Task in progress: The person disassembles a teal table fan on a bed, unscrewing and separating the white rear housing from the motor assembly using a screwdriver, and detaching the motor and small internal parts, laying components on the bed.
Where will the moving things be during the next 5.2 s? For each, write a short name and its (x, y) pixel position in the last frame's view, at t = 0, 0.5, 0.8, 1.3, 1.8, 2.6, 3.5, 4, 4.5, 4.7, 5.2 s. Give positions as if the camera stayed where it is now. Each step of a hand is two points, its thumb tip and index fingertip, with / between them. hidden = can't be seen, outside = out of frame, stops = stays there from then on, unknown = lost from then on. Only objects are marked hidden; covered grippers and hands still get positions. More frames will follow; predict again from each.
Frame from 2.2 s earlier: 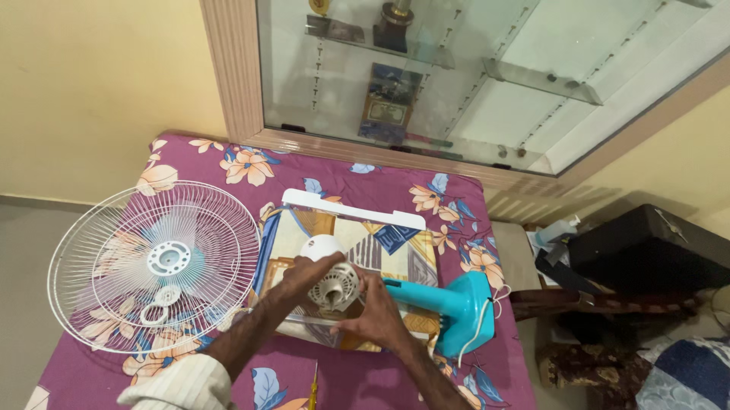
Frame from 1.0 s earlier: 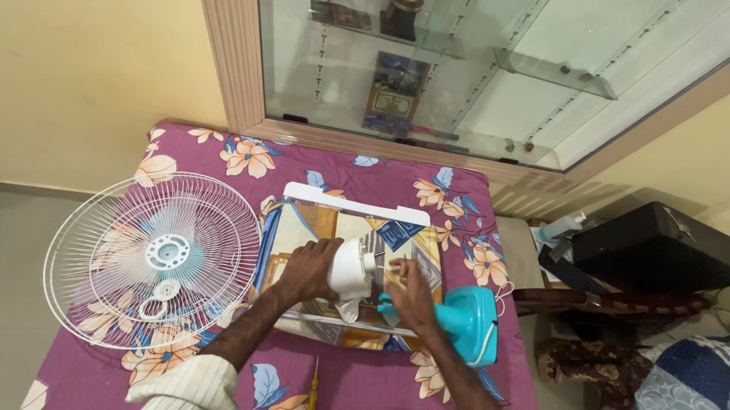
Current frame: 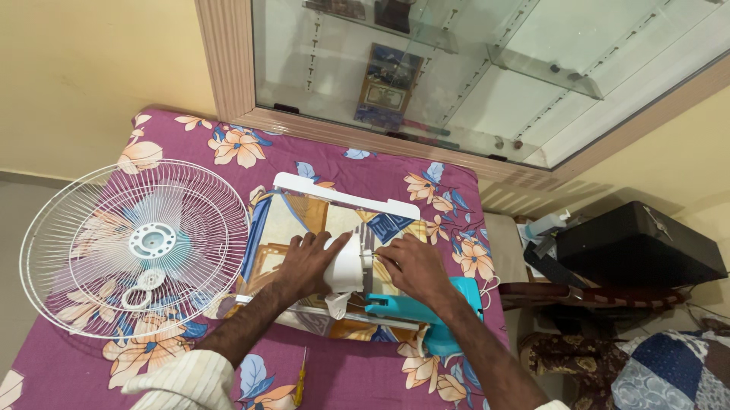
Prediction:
small yellow-handled screwdriver: (376, 255) (377, 254) (375, 252) hidden hidden hidden hidden (381, 241) (376, 239) (377, 248) (380, 247)
right hand: (382, 259)/(379, 252) (380, 258)/(381, 256) (385, 259)/(388, 259) (373, 248)/(373, 248) (367, 266)/(365, 255) (392, 248)/(389, 246) (372, 272)/(367, 261) (388, 243)/(381, 241) (380, 243)/(377, 238) (380, 250)/(380, 246) (385, 249)/(384, 247)

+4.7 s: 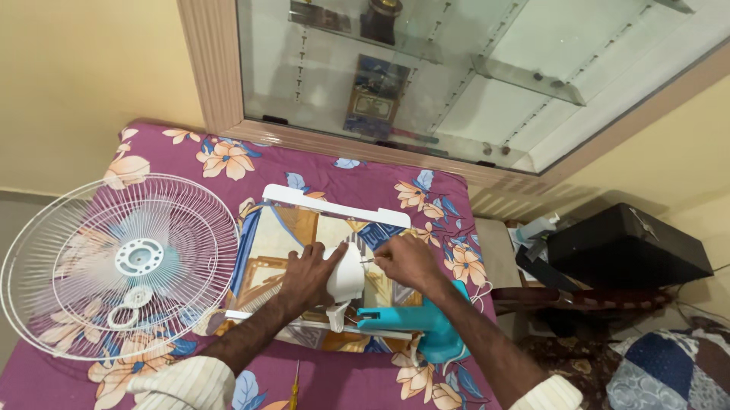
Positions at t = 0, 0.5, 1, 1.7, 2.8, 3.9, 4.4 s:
left hand: (328, 304)/(344, 244) (330, 301)/(345, 242) (329, 303)/(345, 244) (332, 299)/(344, 244) (333, 304)/(344, 246) (332, 301)/(348, 249) (331, 296)/(331, 261)
right hand: (376, 262)/(375, 258) (380, 261)/(380, 258) (375, 260)/(375, 258) (369, 255)/(370, 252) (375, 266)/(368, 267) (375, 260)/(376, 259) (350, 271)/(349, 267)

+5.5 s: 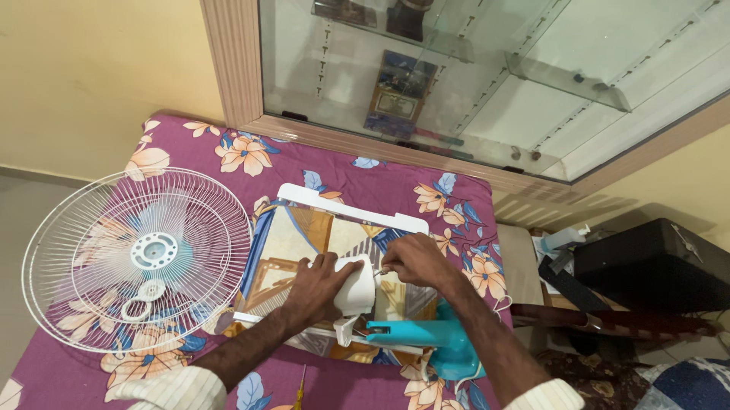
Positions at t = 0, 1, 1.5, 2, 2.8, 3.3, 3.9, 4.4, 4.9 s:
white fan motor housing: (354, 287) (344, 280) (333, 290) (336, 290) (343, 283) (338, 279) (339, 274) (319, 284) (319, 284)
small yellow-handled screwdriver: (383, 270) (385, 285) (369, 284) (365, 295) (399, 299) (377, 328) (378, 323) (377, 316) (375, 300)
left hand: (341, 319)/(360, 264) (333, 315)/(332, 238) (320, 322)/(326, 261) (326, 326)/(324, 258) (335, 317)/(338, 255) (338, 309)/(332, 248) (339, 305)/(329, 245) (344, 284)/(305, 247) (344, 280)/(305, 247)
right hand: (389, 267)/(387, 265) (394, 281)/(385, 286) (344, 327)/(350, 273) (352, 315)/(359, 281) (386, 300)/(390, 277) (369, 320)/(371, 318) (370, 317)/(371, 316) (370, 306)/(372, 308) (367, 293)/(369, 295)

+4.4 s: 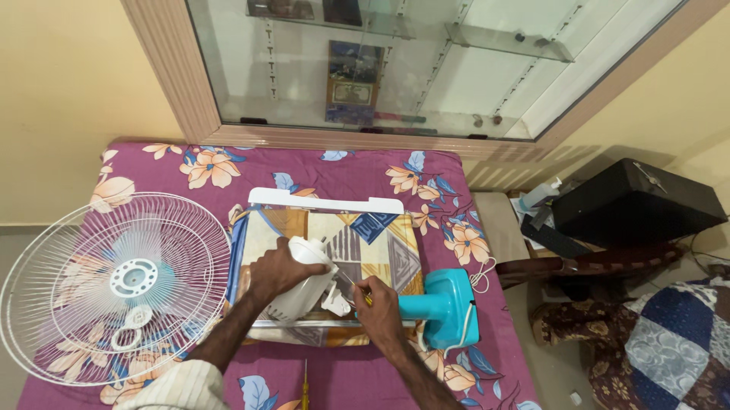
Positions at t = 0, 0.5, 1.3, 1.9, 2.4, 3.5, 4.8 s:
small yellow-handled screwdriver: (364, 295) (359, 280) (361, 283) (364, 289) (349, 286) (368, 280) (357, 276)
left hand: (327, 271)/(285, 244) (327, 268)/(285, 244) (331, 284)/(296, 254) (332, 282)/(295, 252) (332, 279)/(296, 253) (330, 271)/(296, 241) (330, 271)/(296, 245)
right hand: (355, 287)/(358, 289) (350, 276)/(354, 277) (354, 277)/(359, 277) (356, 283)/(360, 282) (351, 282)/(355, 284) (358, 271)/(359, 272) (352, 273)/(355, 275)

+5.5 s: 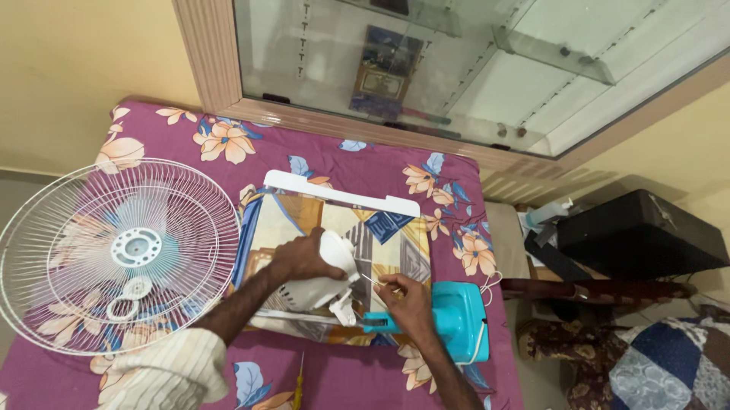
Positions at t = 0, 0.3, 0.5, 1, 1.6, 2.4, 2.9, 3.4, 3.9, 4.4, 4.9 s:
small yellow-handled screwdriver: (388, 286) (387, 290) (385, 284) (382, 282) (381, 282) (366, 279) (385, 277) (344, 246) (364, 244) (387, 276) (396, 283)
left hand: (341, 278)/(318, 234) (339, 275)/(319, 232) (340, 274)/(320, 231) (341, 273)/(320, 233) (342, 272)/(320, 232) (343, 271)/(318, 232) (345, 271)/(322, 229) (343, 272)/(321, 225) (348, 272)/(328, 226) stops
right hand: (378, 288)/(382, 280) (376, 289)/(378, 282) (374, 281)/(376, 275) (373, 280)/(373, 275) (372, 279)/(373, 274) (365, 281)/(370, 284) (376, 267)/(378, 259) (344, 252)/(353, 244) (353, 241)/(355, 244) (377, 272)/(374, 276) (382, 283)/(383, 280)

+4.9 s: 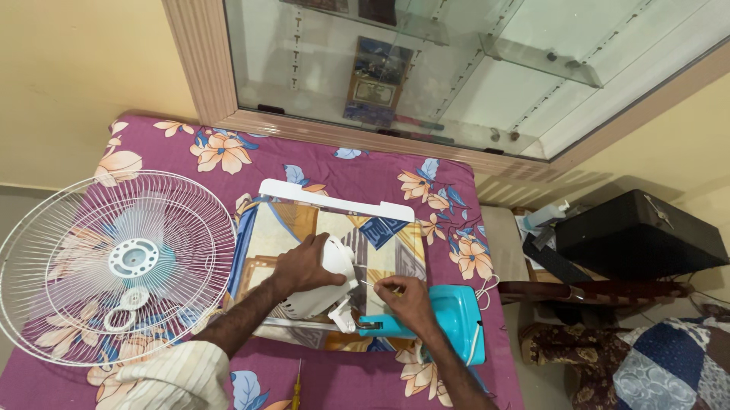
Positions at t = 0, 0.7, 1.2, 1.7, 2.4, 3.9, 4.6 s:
small yellow-handled screwdriver: (390, 287) (384, 284) (382, 284) (366, 287) (364, 283) (354, 284) (363, 272)
right hand: (376, 287)/(378, 284) (376, 285)/(377, 283) (375, 285)/(376, 283) (363, 285)/(370, 293) (365, 282)/(366, 282) (371, 290)/(369, 285) (365, 272)/(363, 275)

